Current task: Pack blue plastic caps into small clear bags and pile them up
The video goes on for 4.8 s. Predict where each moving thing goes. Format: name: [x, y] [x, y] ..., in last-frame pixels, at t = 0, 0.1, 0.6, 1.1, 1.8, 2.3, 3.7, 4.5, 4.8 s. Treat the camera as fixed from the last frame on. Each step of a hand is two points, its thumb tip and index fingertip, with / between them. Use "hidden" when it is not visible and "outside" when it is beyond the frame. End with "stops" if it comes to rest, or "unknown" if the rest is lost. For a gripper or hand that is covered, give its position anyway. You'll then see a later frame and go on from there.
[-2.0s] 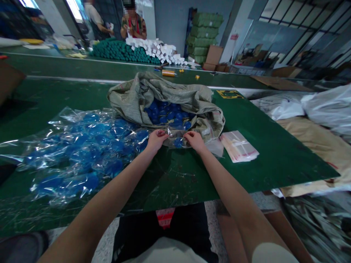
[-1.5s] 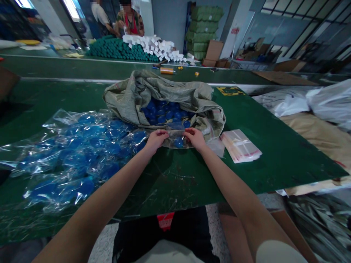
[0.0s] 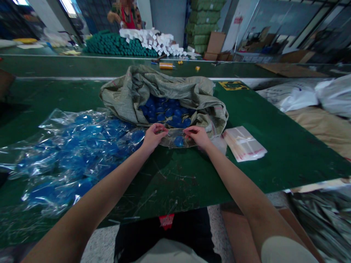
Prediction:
left hand: [168, 133]/[164, 127] [168, 133]/[164, 127] [167, 135]/[164, 129] [167, 136]/[164, 130] [166, 136]/[163, 131] [172, 143]/[164, 136] [172, 137]/[164, 133] [170, 137]/[163, 132] [169, 136]/[161, 132]
right hand: [185, 132]/[185, 132] [186, 133]/[185, 133] [187, 135]/[187, 136] [187, 134]/[185, 135] [185, 140]/[184, 137] [185, 140]/[185, 137] [187, 135]/[186, 133] [183, 139]/[183, 140] [187, 135]/[184, 138]

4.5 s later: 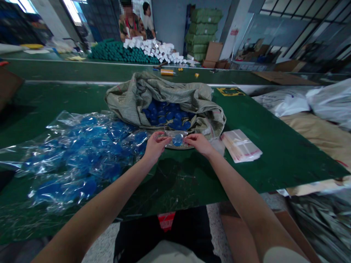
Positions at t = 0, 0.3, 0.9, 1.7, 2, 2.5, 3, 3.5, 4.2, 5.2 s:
clear bag with blue cap: [177, 140] [176, 138] [177, 138] [176, 139] [174, 140] [175, 138] [165, 140] [147, 131] hidden hidden
left hand: [172, 138]/[165, 134] [170, 137]/[163, 133] [170, 137]/[163, 133] [169, 140]/[161, 135] [167, 139]/[159, 136] [167, 136]/[163, 133] [160, 139]/[155, 135] [138, 151]/[135, 160] [133, 131]/[136, 138] [172, 133]/[171, 143]
right hand: [184, 140]/[183, 142] [187, 136]/[184, 139] [185, 139]/[186, 140] [184, 141]/[184, 141] [183, 140]/[182, 142] [170, 143]/[174, 133] [169, 140]/[168, 137] [149, 131]/[151, 129] [130, 134]/[131, 130] [188, 128]/[187, 127]

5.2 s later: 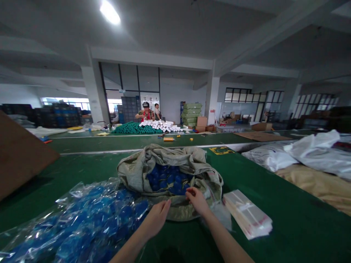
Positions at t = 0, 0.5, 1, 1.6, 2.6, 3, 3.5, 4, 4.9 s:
left hand: [171, 200]/[171, 213] [166, 208]/[167, 217] [164, 223]/[168, 228] [164, 247]/[173, 222] [168, 221]/[170, 224] [169, 244]/[173, 223] [169, 219]/[179, 215] [175, 220]/[173, 214] [174, 222]/[173, 213]

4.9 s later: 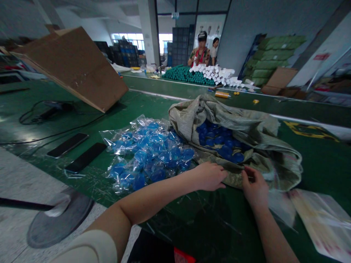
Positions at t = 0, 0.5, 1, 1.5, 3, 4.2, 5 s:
gray-green woven sack of blue caps: [229, 140] [229, 140] [229, 140] [229, 140] [229, 140] [229, 140] [241, 130]
left hand: [225, 187]/[224, 177] [225, 174]/[227, 167] [213, 144]/[211, 140] [213, 147]/[211, 141] [213, 147]/[212, 142] [147, 123]/[142, 114] [160, 112]/[161, 108]
right hand: [243, 172]/[245, 168] [243, 173]/[244, 169] [230, 150]/[233, 144] [228, 152]/[227, 146] [228, 152]/[226, 146] [172, 127]/[172, 124] [197, 115]/[197, 113]

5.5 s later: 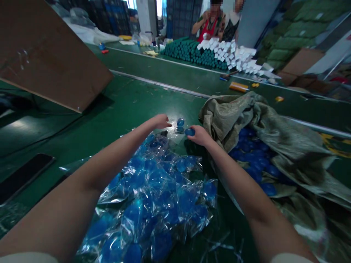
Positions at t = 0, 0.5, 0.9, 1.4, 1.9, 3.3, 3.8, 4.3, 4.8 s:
clear bag with blue cap: hidden [163, 140] [174, 125] [173, 120] stops
clear bag with blue cap: hidden hidden hidden hidden [170, 157] [178, 133] stops
clear bag with blue cap: hidden hidden hidden hidden hidden hidden hidden [132, 144] [141, 123]
right hand: [188, 138]/[188, 130] [177, 154]/[179, 153] [186, 160]/[184, 158] [157, 146]/[162, 144] [164, 157]/[167, 157] [170, 156]/[172, 149] [162, 166]/[162, 168] [162, 167]/[161, 170] [160, 173]/[159, 177]

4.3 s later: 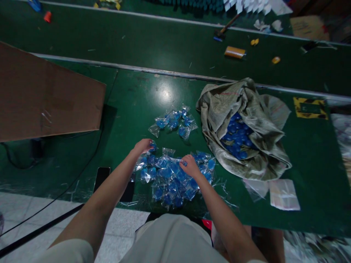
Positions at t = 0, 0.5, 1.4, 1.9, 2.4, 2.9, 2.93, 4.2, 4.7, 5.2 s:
clear bag with blue cap: [152, 146] [152, 130] [152, 130] [152, 130] hidden hidden hidden hidden hidden hidden
clear bag with blue cap: hidden hidden [140, 162] [149, 143] [152, 141] hidden hidden hidden hidden hidden
left hand: [154, 147]/[152, 143] [168, 146]/[167, 147] [150, 151]/[145, 149] [159, 154]/[154, 148] [155, 137]/[152, 132] [163, 132]/[159, 127] [164, 135]/[161, 130] [180, 155]/[180, 144] [173, 135]/[170, 132] [184, 154]/[180, 150]
right hand: [181, 163]/[181, 164] [182, 168]/[181, 169] [183, 171]/[183, 172] [183, 171]/[183, 172] [183, 171]/[183, 172] [184, 171]/[184, 172] [184, 171]/[184, 172] [184, 170]/[183, 171] [182, 170]/[187, 157] [185, 171]/[197, 154]

